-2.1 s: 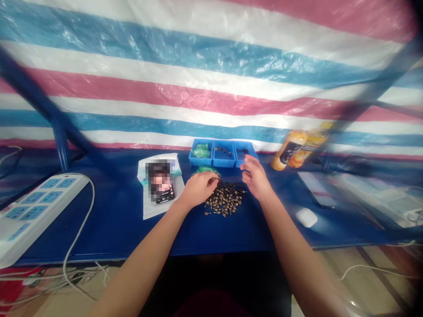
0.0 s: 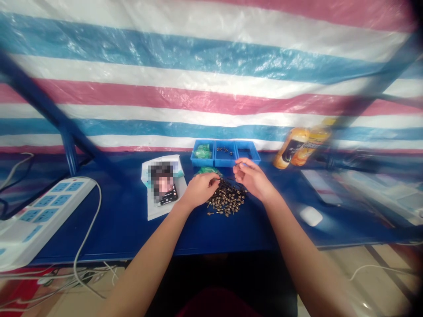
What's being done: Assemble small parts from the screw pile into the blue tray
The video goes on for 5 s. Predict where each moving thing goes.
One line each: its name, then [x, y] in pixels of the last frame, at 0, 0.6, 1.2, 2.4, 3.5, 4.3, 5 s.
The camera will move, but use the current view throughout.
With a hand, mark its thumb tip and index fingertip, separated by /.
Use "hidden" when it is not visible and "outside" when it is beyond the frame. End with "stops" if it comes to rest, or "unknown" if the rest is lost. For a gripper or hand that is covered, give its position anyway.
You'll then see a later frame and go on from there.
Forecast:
right hand: [240, 165]/[237, 164] [247, 158]/[248, 168] unknown

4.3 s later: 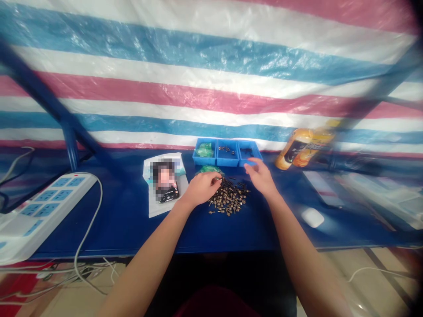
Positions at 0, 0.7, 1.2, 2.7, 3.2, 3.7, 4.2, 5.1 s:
small black screw: hidden [233, 178] [233, 170] [233, 171] [238, 167] stops
left hand: [220, 181]/[222, 181] [221, 181]/[222, 181] [220, 181]/[222, 181] [220, 182]/[222, 180] [219, 181]/[222, 180] [219, 181]/[222, 180] [214, 186]/[223, 180] [214, 188]/[224, 181]

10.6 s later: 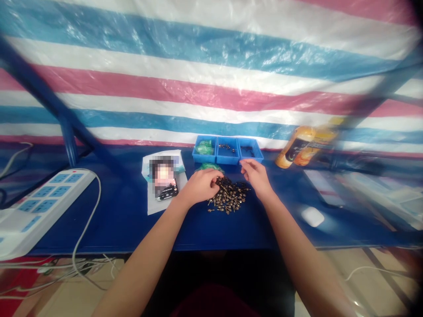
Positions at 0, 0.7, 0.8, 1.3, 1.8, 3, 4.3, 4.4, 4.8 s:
small brass and black fitting: [219, 179] [222, 180] [222, 179] [219, 169] [219, 169] hidden hidden hidden hidden
left hand: [212, 185]/[222, 180] [219, 183]/[227, 179] [219, 183]/[227, 179] [212, 173]/[218, 170] [212, 174]/[218, 172] [206, 166]/[206, 167] [224, 177]/[226, 176] stops
right hand: [241, 162]/[240, 165] [224, 182]/[221, 184] [224, 181]/[222, 183] [234, 172]/[231, 170] [248, 158]/[246, 163] [230, 184]/[225, 185] [227, 177]/[226, 171] [228, 176]/[227, 173] [234, 165]/[238, 178]

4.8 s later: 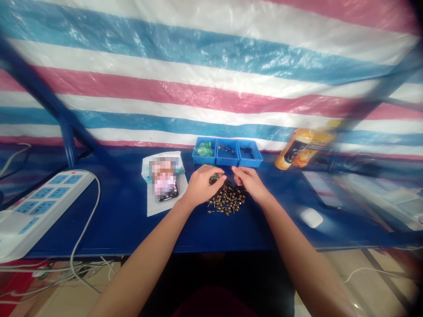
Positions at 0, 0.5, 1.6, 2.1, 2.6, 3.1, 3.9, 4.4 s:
right hand: [234, 167]/[238, 180] [239, 174]/[238, 176] [242, 181]/[241, 180] [227, 179]/[226, 178] [227, 178]/[225, 178] [227, 179]/[226, 182] [231, 171]/[238, 185] [239, 171]/[236, 170]

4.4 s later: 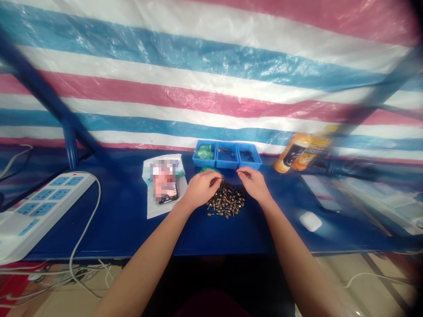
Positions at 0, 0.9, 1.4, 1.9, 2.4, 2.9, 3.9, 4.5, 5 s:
right hand: [239, 173]/[236, 173] [231, 183]/[229, 185] [234, 182]/[231, 185] [234, 183]/[228, 182] [233, 178]/[226, 178] [227, 180]/[226, 179] [227, 182]/[226, 181] [228, 179]/[227, 182] [230, 177]/[229, 180]

